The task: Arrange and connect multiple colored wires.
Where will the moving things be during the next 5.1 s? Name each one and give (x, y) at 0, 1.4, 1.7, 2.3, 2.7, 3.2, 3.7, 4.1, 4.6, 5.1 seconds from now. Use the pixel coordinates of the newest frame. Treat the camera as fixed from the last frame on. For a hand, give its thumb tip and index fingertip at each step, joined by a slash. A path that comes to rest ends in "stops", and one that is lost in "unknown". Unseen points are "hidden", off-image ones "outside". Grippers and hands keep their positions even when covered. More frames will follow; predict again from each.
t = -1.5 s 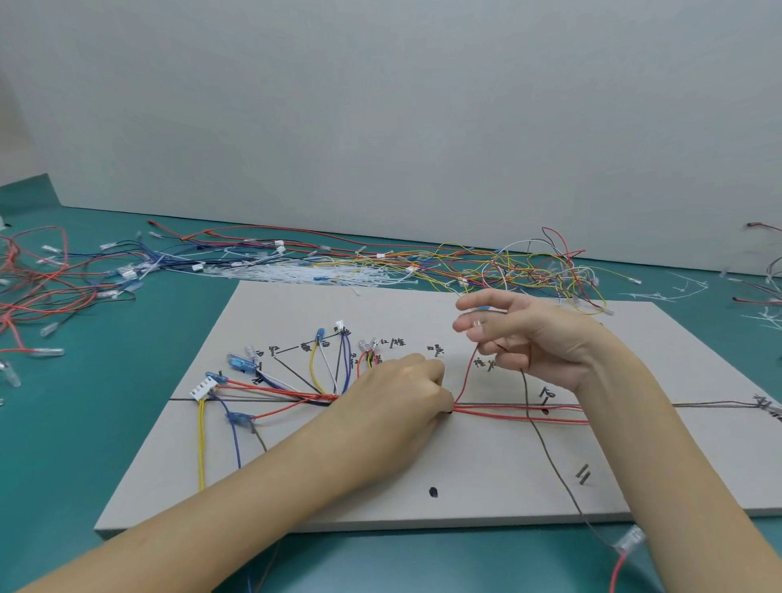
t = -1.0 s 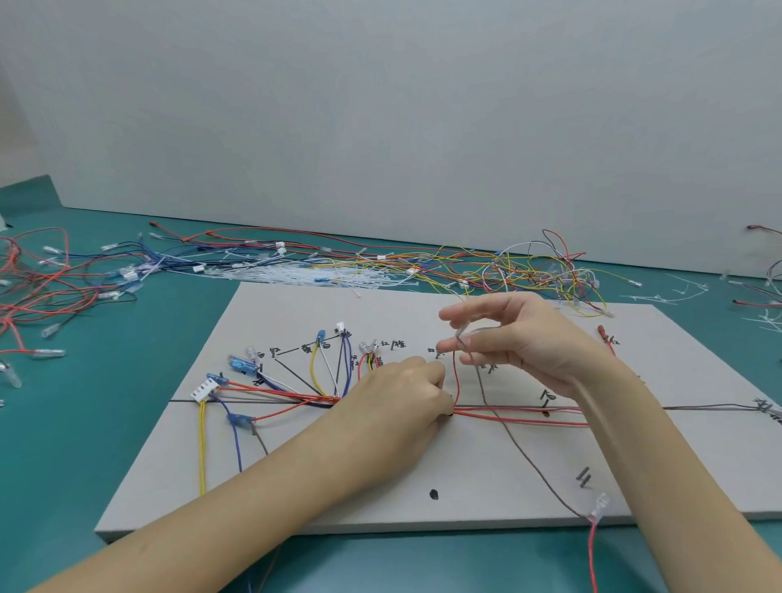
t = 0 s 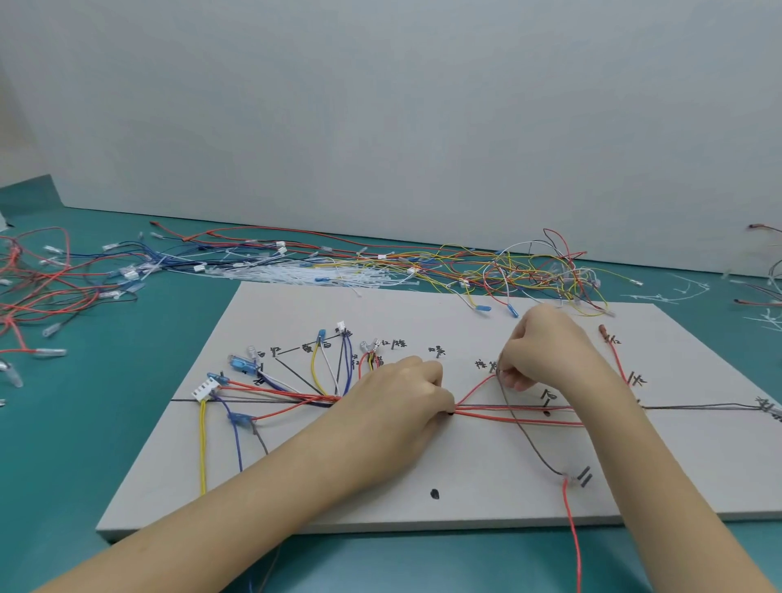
red and brown wire with clear terminals: (547, 466) (492, 438) (501, 438) (523, 433) (514, 430) (495, 438) (478, 433) (455, 431) (407, 424) (341, 416)
left hand: (445, 395)/(457, 400) (447, 391)/(452, 389) (449, 398)/(455, 397) (463, 410)/(465, 414) (469, 411)/(469, 415) (468, 430)/(498, 413) (463, 402)/(495, 382) (464, 395)/(494, 359) (412, 306)/(447, 333) (365, 305)/(387, 306)
right hand: (516, 359)/(507, 369) (440, 364)/(434, 366) (452, 370)/(444, 376) (452, 345)/(477, 392) (495, 400)/(531, 413) (491, 351)/(499, 365) (470, 321)/(477, 340) (466, 319)/(467, 329) (448, 318)/(441, 329) (426, 315)/(419, 343)

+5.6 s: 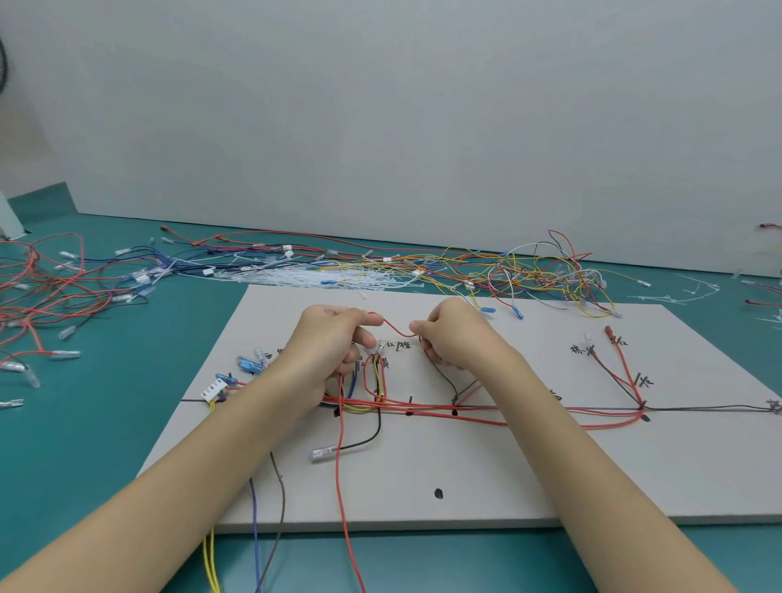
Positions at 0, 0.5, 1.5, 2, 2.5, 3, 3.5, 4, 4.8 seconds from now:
red and brown wire with clear terminals: (342, 416) (342, 416) (335, 423) (405, 433) (470, 427) (526, 431) (560, 434) (525, 383) (528, 393)
left hand: (365, 316)/(383, 318) (360, 311)/(374, 323) (389, 361)/(382, 386) (406, 388)/(408, 414) (413, 359)/(434, 359) (430, 389)/(458, 382) (445, 399)/(461, 395) (444, 399)/(462, 395) (464, 382)/(449, 389)
right hand: (411, 319)/(425, 340) (405, 322)/(423, 338) (397, 335)/(401, 347) (400, 358)/(426, 375) (421, 362)/(443, 387) (441, 389)/(463, 408) (484, 409)/(499, 429) (532, 375)/(539, 378) (540, 372)/(557, 398)

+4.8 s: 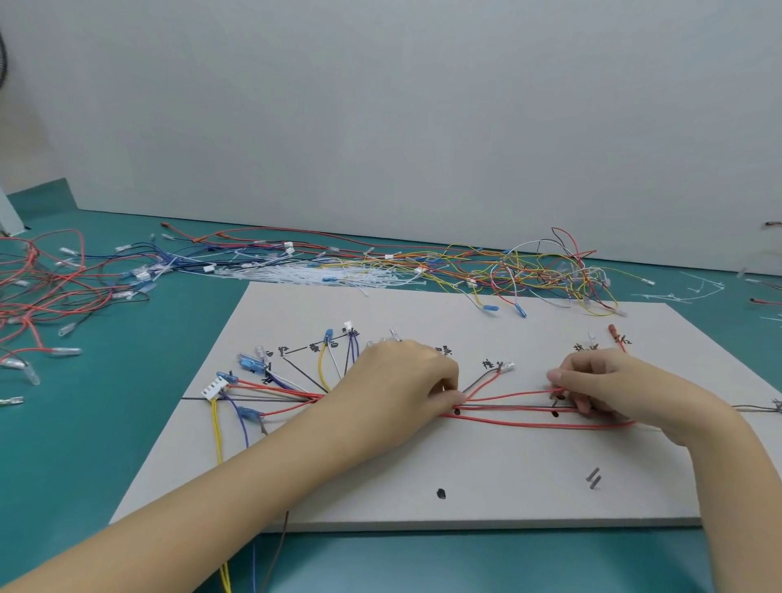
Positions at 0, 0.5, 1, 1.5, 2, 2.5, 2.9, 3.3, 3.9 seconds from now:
white wiring layout board: (455, 406) (455, 406) (453, 405) (403, 390) (394, 386) stops
red and brown wire with clear terminals: (532, 393) (526, 403) (528, 403) (474, 393) (471, 389) (511, 396) (509, 394) (512, 395) (516, 404)
left hand: (467, 381)/(452, 388) (453, 383)/(462, 387) (450, 385)/(455, 386) (381, 374)/(391, 378) (421, 376)/(426, 382) (470, 401)/(476, 399) (464, 386)/(475, 389) (464, 389)/(481, 392) (446, 397)/(510, 387)
right hand: (543, 371)/(560, 397) (545, 389)/(568, 397) (546, 388)/(564, 398) (491, 379)/(511, 386) (475, 372)/(498, 395) (535, 380)/(563, 391) (544, 361)/(570, 368) (582, 325)/(565, 322) (551, 341)/(539, 360)

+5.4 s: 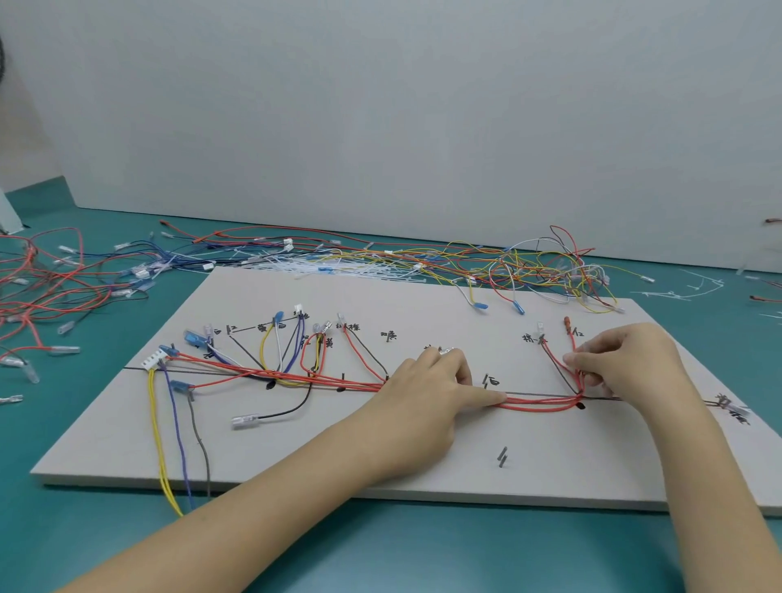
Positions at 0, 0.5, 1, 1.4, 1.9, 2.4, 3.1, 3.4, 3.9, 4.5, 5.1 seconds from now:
red and brown wire with clear terminals: (516, 399) (516, 399) (513, 399) (512, 399) (510, 398) (511, 398) (541, 400) stops
blue, red and white wire with terminals: (182, 452) (182, 452) (182, 452) (182, 452) (182, 452) (190, 458) (249, 488) (275, 494) (431, 396) (491, 301) (489, 356)
left hand: (446, 395)/(508, 378) (446, 395)/(509, 377) (447, 393)/(506, 378) (462, 362)/(483, 366) (220, 335)/(255, 331) (151, 395)/(182, 366) (272, 385)/(273, 376) (308, 394)/(309, 384) (350, 343)/(340, 346) (327, 338)/(337, 342) (273, 385)/(272, 369)
right hand: (562, 360)/(573, 363) (567, 358)/(579, 360) (578, 361)/(585, 365) (584, 362)/(581, 358) (587, 338)/(581, 345) (589, 337)/(580, 342) (575, 318)/(570, 325) (472, 312)/(468, 323) (371, 336)/(349, 335) (455, 283)/(453, 294) (448, 317)/(434, 321)

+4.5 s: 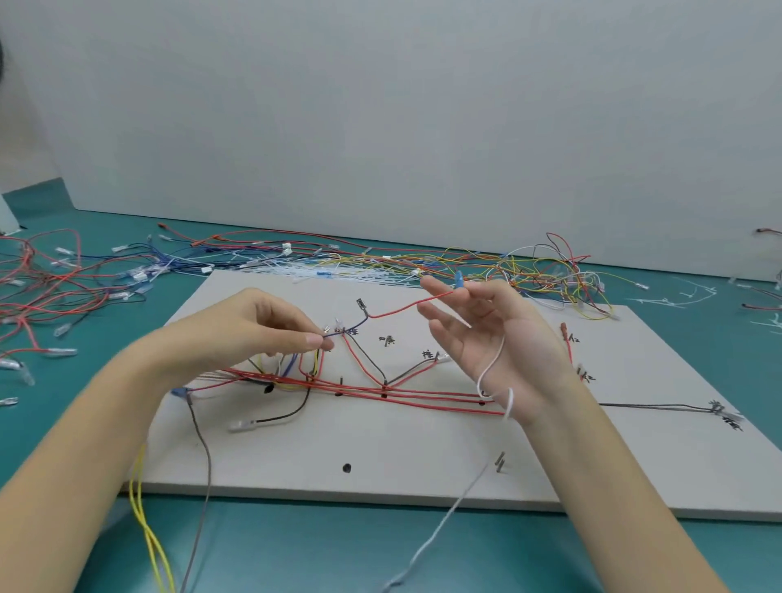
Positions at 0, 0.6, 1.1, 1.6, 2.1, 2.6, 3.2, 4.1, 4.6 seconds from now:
blue, red and white wire with terminals: (489, 306) (487, 361) (467, 345) (442, 331) (437, 329) (432, 334) (389, 327) (366, 341) (366, 343)
left hand: (325, 341)/(336, 345) (270, 388)/(269, 373) (277, 388)/(268, 370) (304, 375)/(300, 361) (362, 323)/(365, 311) (350, 314)/(352, 311) (325, 316)/(324, 313) (315, 313)/(317, 301) (306, 307)/(312, 300)
right hand: (453, 288)/(451, 299) (446, 322)/(432, 326) (432, 299)/(412, 301) (422, 295)/(396, 290) (414, 294)/(392, 288) (410, 295)/(384, 291) (378, 303)/(356, 306) (355, 328)/(327, 330) (358, 333)/(331, 333)

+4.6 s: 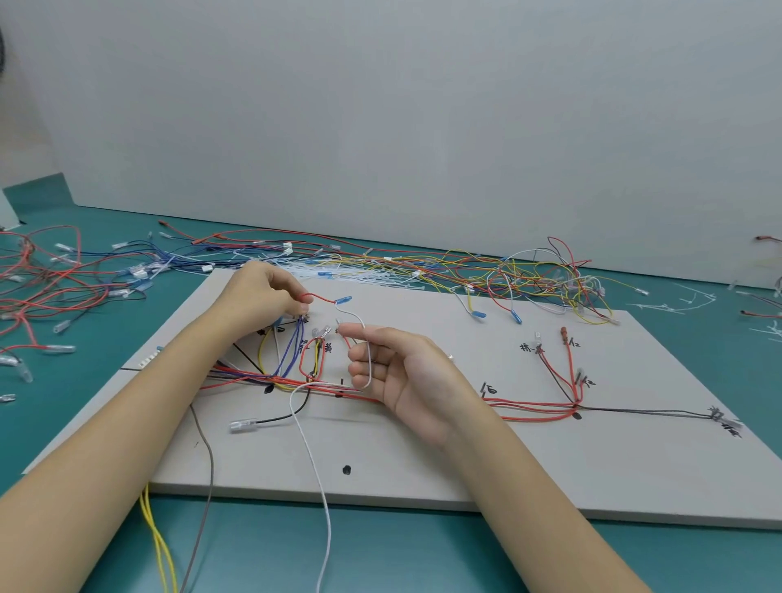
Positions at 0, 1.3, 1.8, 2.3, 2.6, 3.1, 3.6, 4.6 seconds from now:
blue, red and white wire with terminals: (368, 345) (361, 355) (365, 356) (351, 342) (328, 350) (295, 383) (300, 376) (293, 385)
left hand: (307, 308)/(313, 300) (309, 307)/(308, 300) (295, 307)/(310, 305) (277, 306)/(303, 317) (309, 309)/(304, 316) (281, 324)/(305, 313) (272, 328)/(301, 314) (239, 330)/(231, 331)
right hand: (360, 335)/(333, 334) (352, 343)/(332, 342) (355, 343)/(339, 344) (346, 332)/(318, 326) (327, 351)/(301, 347) (285, 395)/(260, 383) (296, 385)/(265, 372) (293, 399)/(271, 398)

